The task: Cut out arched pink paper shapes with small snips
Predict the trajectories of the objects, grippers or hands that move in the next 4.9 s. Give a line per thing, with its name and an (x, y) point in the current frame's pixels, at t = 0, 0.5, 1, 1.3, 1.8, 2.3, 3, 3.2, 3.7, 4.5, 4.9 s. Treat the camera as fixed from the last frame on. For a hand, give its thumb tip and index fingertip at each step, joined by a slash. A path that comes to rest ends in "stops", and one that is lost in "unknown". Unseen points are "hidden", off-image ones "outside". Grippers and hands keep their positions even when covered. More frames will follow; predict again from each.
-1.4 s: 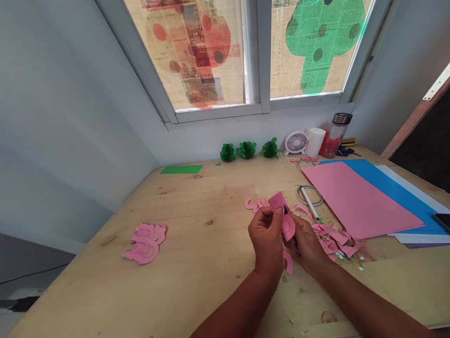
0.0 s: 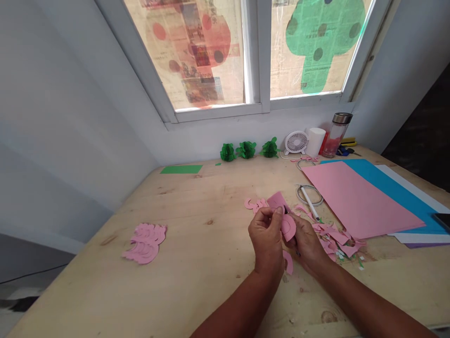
arched pink paper piece: (285, 217) (284, 219) (285, 219) (284, 219) (282, 219) (281, 220) (279, 221) (279, 221) (276, 223) stops
small black snips: (288, 211) (289, 211) (288, 212) (288, 212) (286, 213) (288, 219) (289, 224) stops

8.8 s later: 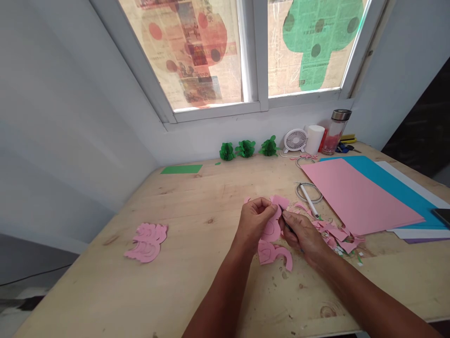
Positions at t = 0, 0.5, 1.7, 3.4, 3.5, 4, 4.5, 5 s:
arched pink paper piece: (274, 222) (272, 222) (272, 222) (284, 226) (284, 226) (282, 228) (281, 228) (275, 226)

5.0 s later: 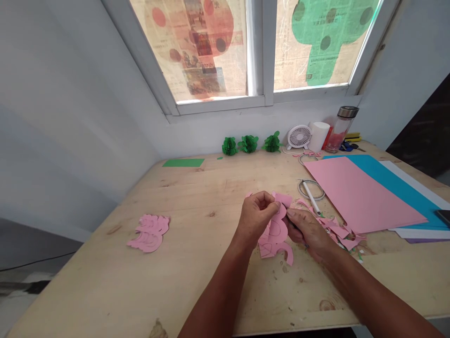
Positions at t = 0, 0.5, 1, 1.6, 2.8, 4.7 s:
arched pink paper piece: (278, 222) (278, 221) (280, 221) (280, 219) (292, 224) (293, 224)
left hand: (282, 203)/(275, 210) (282, 203)/(275, 210) (284, 203)/(276, 209) (283, 200)/(275, 207) (292, 206)/(290, 214) (293, 206)/(289, 213)
right hand: (286, 209)/(293, 229) (286, 210)/(296, 231) (287, 210)/(293, 229) (288, 210)/(293, 228) (293, 207)/(295, 225) (295, 207)/(291, 224)

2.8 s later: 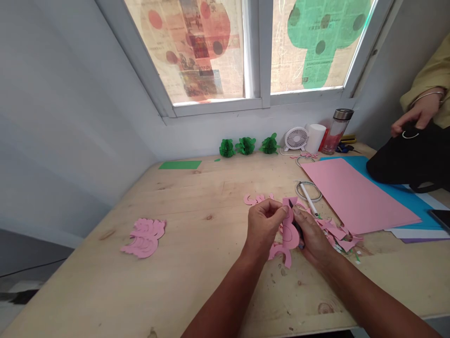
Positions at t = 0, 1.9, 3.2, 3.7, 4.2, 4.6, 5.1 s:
arched pink paper piece: (290, 226) (291, 227) (280, 228) (277, 228) (273, 228) stops
left hand: (290, 208)/(287, 216) (290, 209)/(286, 215) (286, 204)/(282, 210) (286, 204)/(281, 210) (284, 206)/(278, 214) stops
right hand: (291, 209)/(293, 227) (292, 209)/(289, 227) (287, 209)/(292, 230) (287, 209)/(291, 233) (285, 210)/(284, 231) (286, 209)/(288, 233) (285, 210)/(290, 233)

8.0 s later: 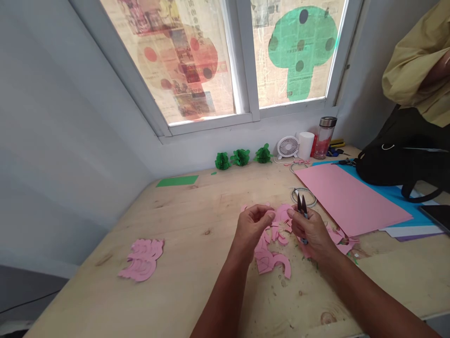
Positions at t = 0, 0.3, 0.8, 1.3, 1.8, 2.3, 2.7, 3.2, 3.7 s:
arched pink paper piece: (281, 214) (277, 212) (271, 206) stops
small black snips: (303, 212) (296, 211) (287, 226) (288, 224) (288, 224) stops
left hand: (276, 214)/(275, 214) (272, 213)/(270, 218) (265, 208)/(265, 212) (269, 209)/(268, 215) (270, 209)/(268, 215) (269, 210)/(268, 214) (268, 210)/(267, 214) (267, 209)/(266, 214) (266, 209)/(264, 213)
right hand: (288, 209)/(294, 213) (288, 209)/(288, 217) (283, 211)/(277, 228) (284, 210)/(277, 226) (284, 210)/(278, 226) (284, 210)/(278, 227) (283, 211)/(279, 228) (282, 212)/(279, 229) (281, 213)/(279, 232)

